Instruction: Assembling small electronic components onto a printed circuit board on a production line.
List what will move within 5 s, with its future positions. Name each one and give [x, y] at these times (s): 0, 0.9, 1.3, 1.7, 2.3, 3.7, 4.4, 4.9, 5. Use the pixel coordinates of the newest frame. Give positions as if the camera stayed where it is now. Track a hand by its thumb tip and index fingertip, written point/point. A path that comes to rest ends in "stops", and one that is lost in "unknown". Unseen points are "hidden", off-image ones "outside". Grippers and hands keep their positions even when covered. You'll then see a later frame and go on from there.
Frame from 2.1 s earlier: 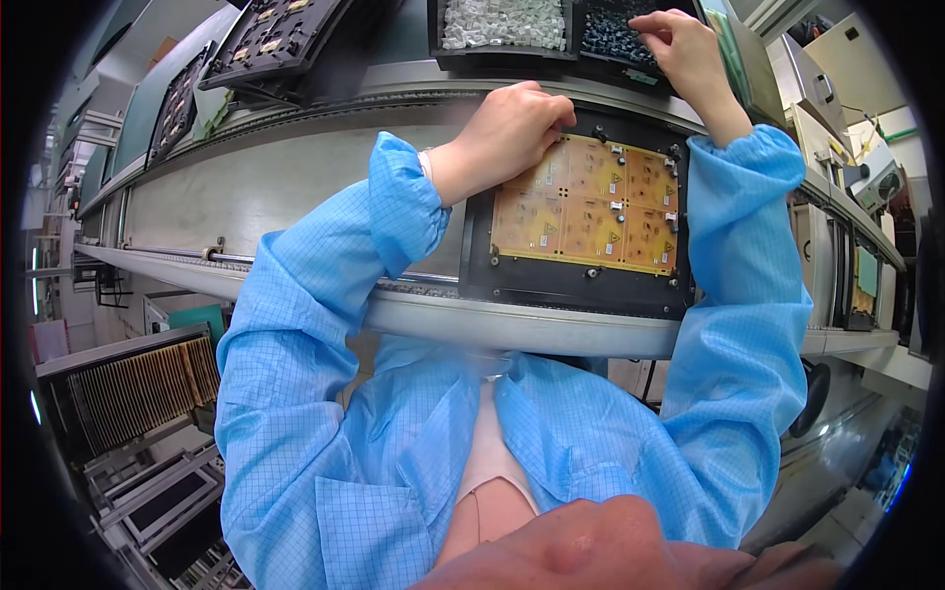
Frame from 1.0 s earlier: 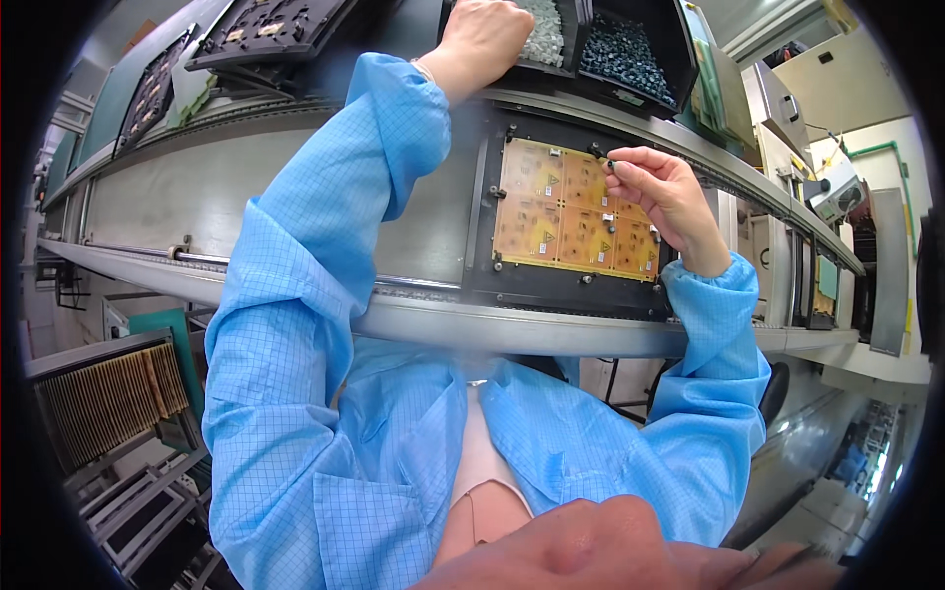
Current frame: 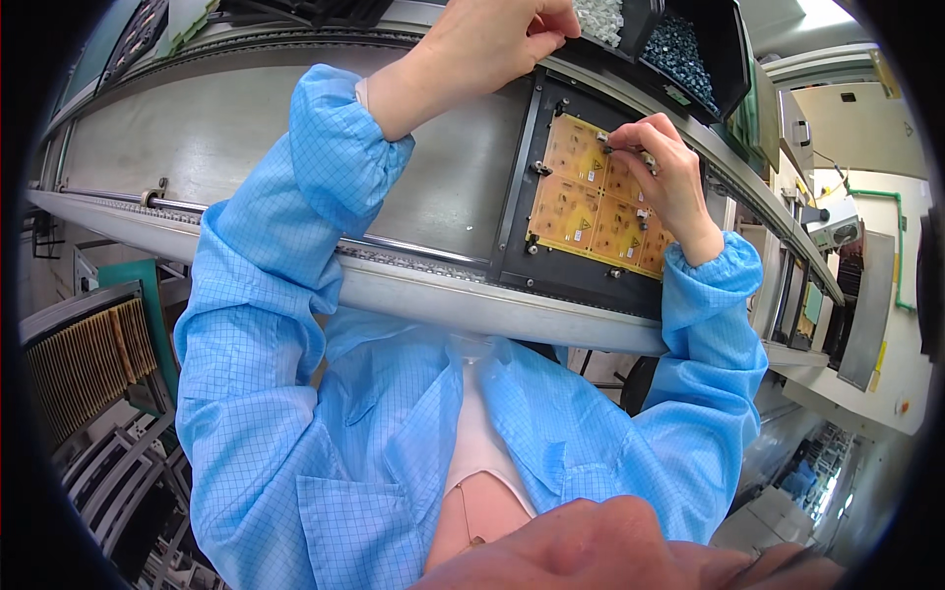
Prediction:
small dark capacitor: hidden hidden hidden hidden [599, 141] [610, 188] [627, 196] stops
small white connector: hidden hidden [567, 122] [574, 161] [559, 151] [616, 183] stops
left hand: [565, 34]/[574, 28] [540, 53]/[550, 48] [547, 122]/[559, 115] [551, 150]/[566, 147] [545, 146]/[555, 141] [540, 138]/[546, 133] [549, 147]/[555, 142] [535, 174]/[550, 178] [526, 180]/[549, 187]
right hand: [620, 154]/[618, 136] [630, 147]/[623, 133] [640, 50]/[638, 36] [642, 24]/[646, 24] [606, 138]/[607, 135] [626, 197]/[621, 186] [640, 201]/[636, 189] [645, 204]/[648, 194] [639, 203]/[639, 192]

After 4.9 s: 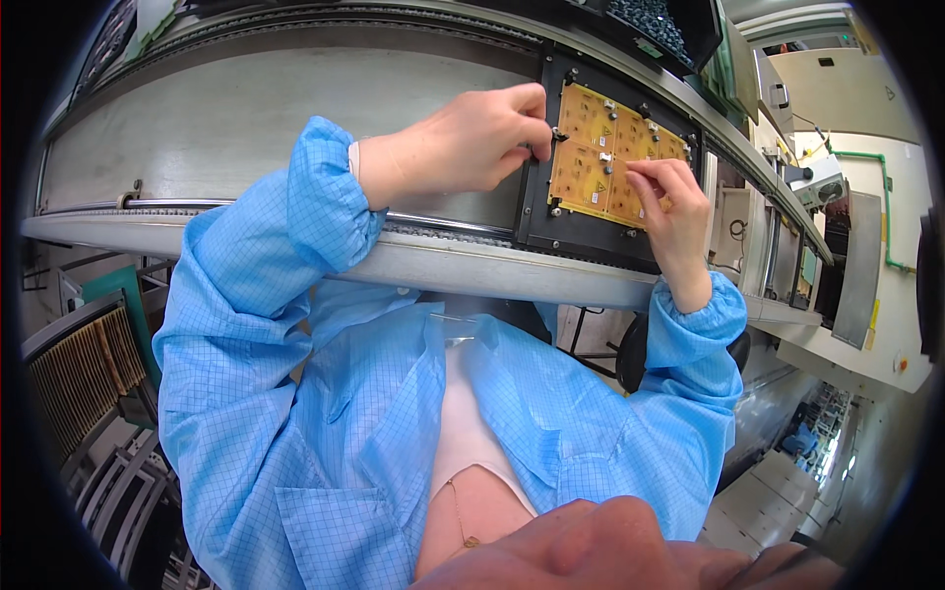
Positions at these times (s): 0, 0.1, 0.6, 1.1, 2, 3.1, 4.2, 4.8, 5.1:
green cover plate: [158, 15] [158, 15] [158, 15] outside [141, 35] [521, 96] [509, 90] [460, 55] [450, 51]
left hand: [518, 149]/[534, 152] [509, 156]/[533, 162] [397, 143]/[418, 143] [198, 15]/[204, 4] [137, 12]/[124, 33] [373, 120]/[455, 51] [387, 133]/[463, 54] [397, 137]/[462, 44] [399, 128]/[469, 40]
right hand: [631, 176]/[633, 166] [624, 174]/[624, 164] [653, 152]/[650, 148] [614, 120]/[609, 118] [604, 125]/[599, 125] [569, 102]/[568, 99] [568, 117]/[569, 113] [505, 61]/[510, 58] [513, 59]/[514, 55]

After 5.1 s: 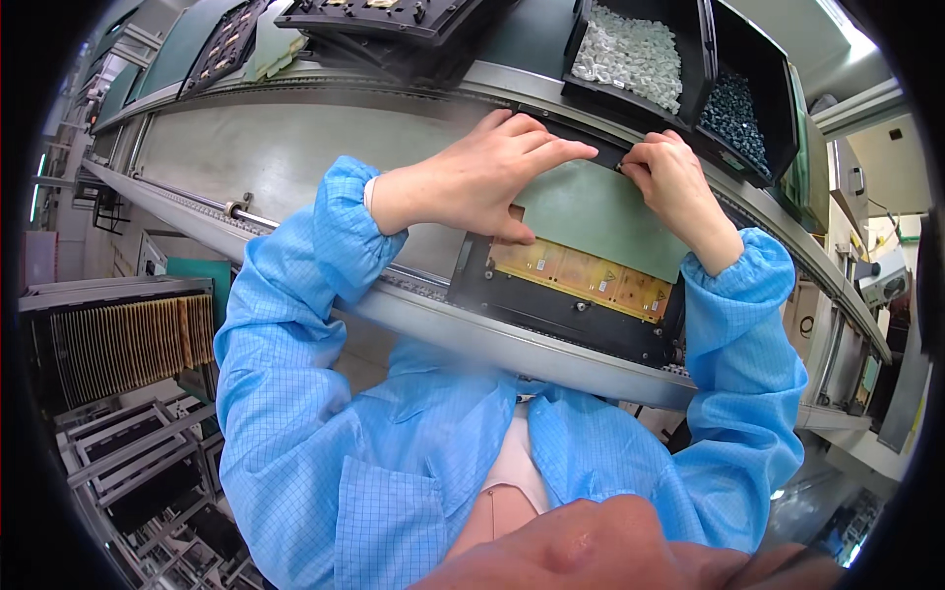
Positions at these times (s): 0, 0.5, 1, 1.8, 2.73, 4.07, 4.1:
black carrier fixture: [582, 240] [582, 240] [582, 240] [582, 240] [582, 240] [667, 261] [675, 262]
yellow circuit board panel: [582, 267] [582, 267] [582, 267] [582, 267] [582, 267] [670, 298] [678, 301]
green cover plate: [595, 212] [586, 216] [593, 220] [621, 250] [618, 249] [681, 267] [689, 269]
black carrier fixture: [381, 6] [381, 6] [381, 6] [381, 6] [381, 6] outside outside
left hand: [516, 223]/[594, 153] [523, 219]/[590, 151] [518, 201]/[505, 176] [511, 237]/[556, 166] [468, 224]/[512, 146] [428, 5]/[357, 2] [428, 3]/outside
right hand: [628, 169]/[630, 164] [579, 237]/[592, 152] [584, 233]/[594, 153] [694, 246]/[701, 225] [638, 267]/[658, 258] [541, 288]/[548, 263] [554, 290]/[560, 267]

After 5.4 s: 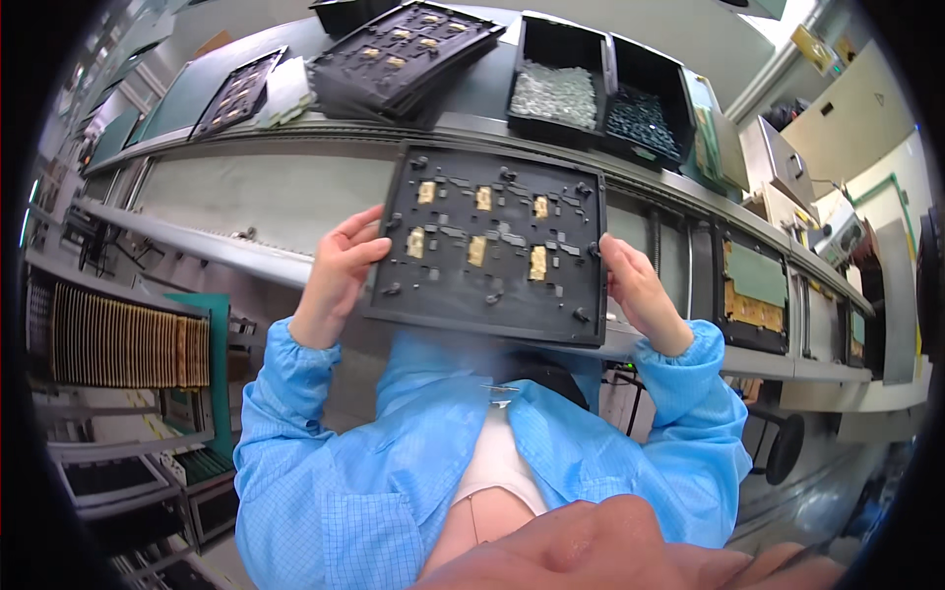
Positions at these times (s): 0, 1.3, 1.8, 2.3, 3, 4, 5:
black carrier fixture: [490, 242] [564, 238] stops
yellow circuit board panel: hidden hidden hidden hidden [322, 180] [440, 199] [570, 202]
left hand: [382, 241]/[383, 205] [234, 226]/[221, 205] [71, 316]/[61, 331] [56, 334]/[50, 320] [230, 211]/[230, 191] [362, 202]/[376, 185] [510, 159]/[530, 140]
right hand: [609, 240]/[586, 242] [709, 209]/[667, 324] [819, 332]/[713, 459] [812, 496]/[711, 525] [609, 204]/[587, 186] [607, 181]/[606, 176] [651, 229]/[641, 216]

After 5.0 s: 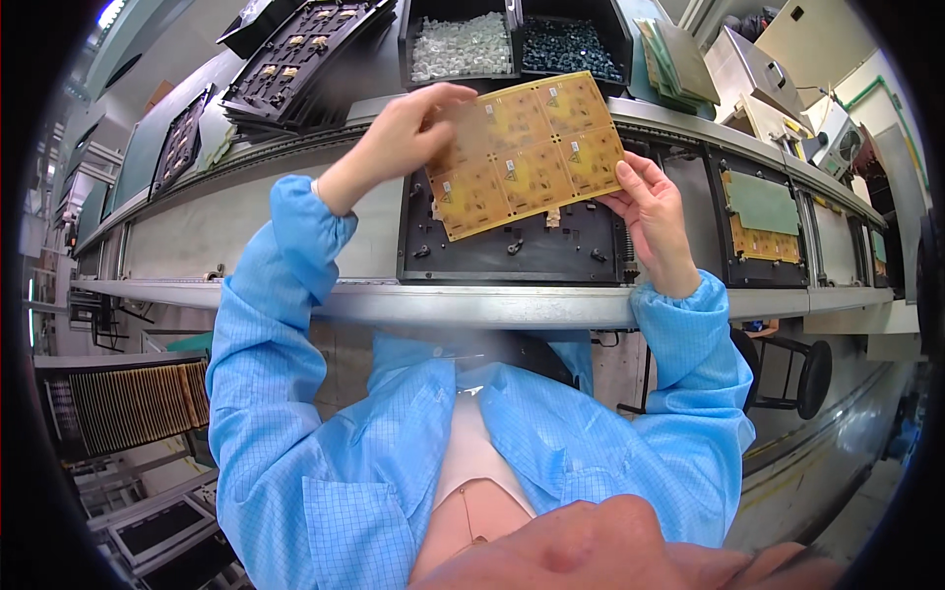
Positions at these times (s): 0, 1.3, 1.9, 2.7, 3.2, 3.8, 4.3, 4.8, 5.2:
yellow circuit board panel: [521, 153] [531, 141] [524, 191] [533, 188] [538, 190] [551, 185] stops
left hand: [450, 124]/[468, 98] [595, 109]/[592, 89] [558, 141]/[549, 131] [509, 171]/[514, 146] [512, 167]/[522, 147] [469, 175]/[464, 168] [464, 205]/[456, 196] [470, 214]/[461, 203] [466, 215]/[460, 204]
right hand: [624, 163]/[613, 151] [587, 17]/[579, 19] [643, 174]/[630, 169] [608, 209]/[609, 193] [628, 140]/[625, 135] [619, 121]/[613, 117] [578, 138]/[578, 136] [593, 145]/[585, 144] [590, 147]/[577, 141]

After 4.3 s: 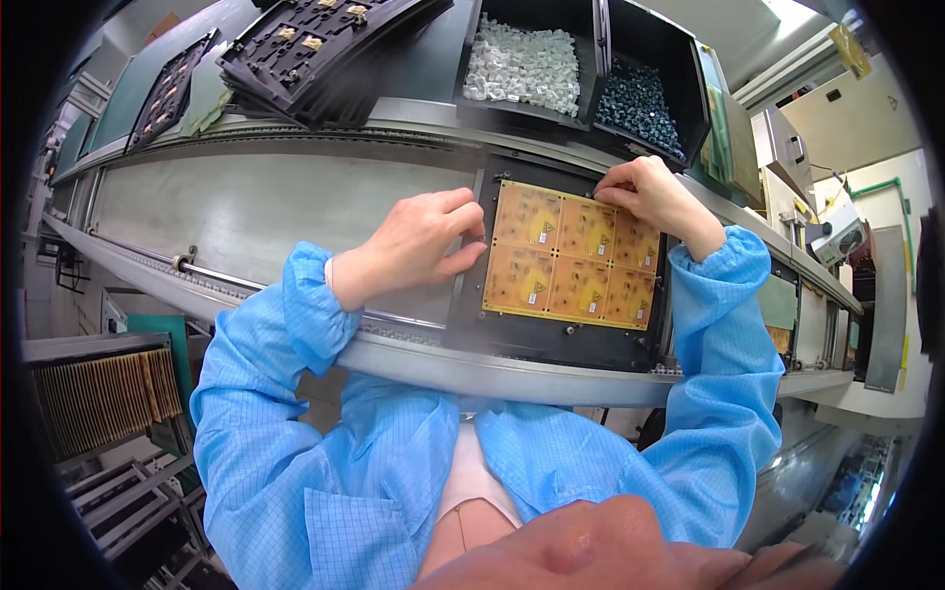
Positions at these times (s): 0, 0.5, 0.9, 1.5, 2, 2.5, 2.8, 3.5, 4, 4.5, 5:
yellow circuit board panel: [573, 255] [573, 255] [573, 255] [573, 255] [573, 255] [573, 255] [527, 236] [533, 241] [532, 243] [543, 243] [543, 243]
left hand: [477, 245]/[470, 235] [482, 258]/[476, 245] [477, 258]/[474, 246] [473, 262]/[472, 245] [489, 245]/[488, 232] [478, 237]/[473, 226] [427, 217]/[425, 197] [455, 249]/[464, 217] [439, 280]/[464, 231] [435, 278]/[437, 270] [445, 275]/[447, 267]
right hand: [605, 192]/[604, 188] [618, 203]/[609, 199] [616, 206]/[603, 196] [620, 205]/[606, 197] [619, 198]/[608, 186] [656, 177]/[645, 164] [616, 273]/[611, 245] [619, 257]/[611, 244] [620, 306]/[610, 282] [634, 313]/[629, 303] [631, 307]/[630, 301]

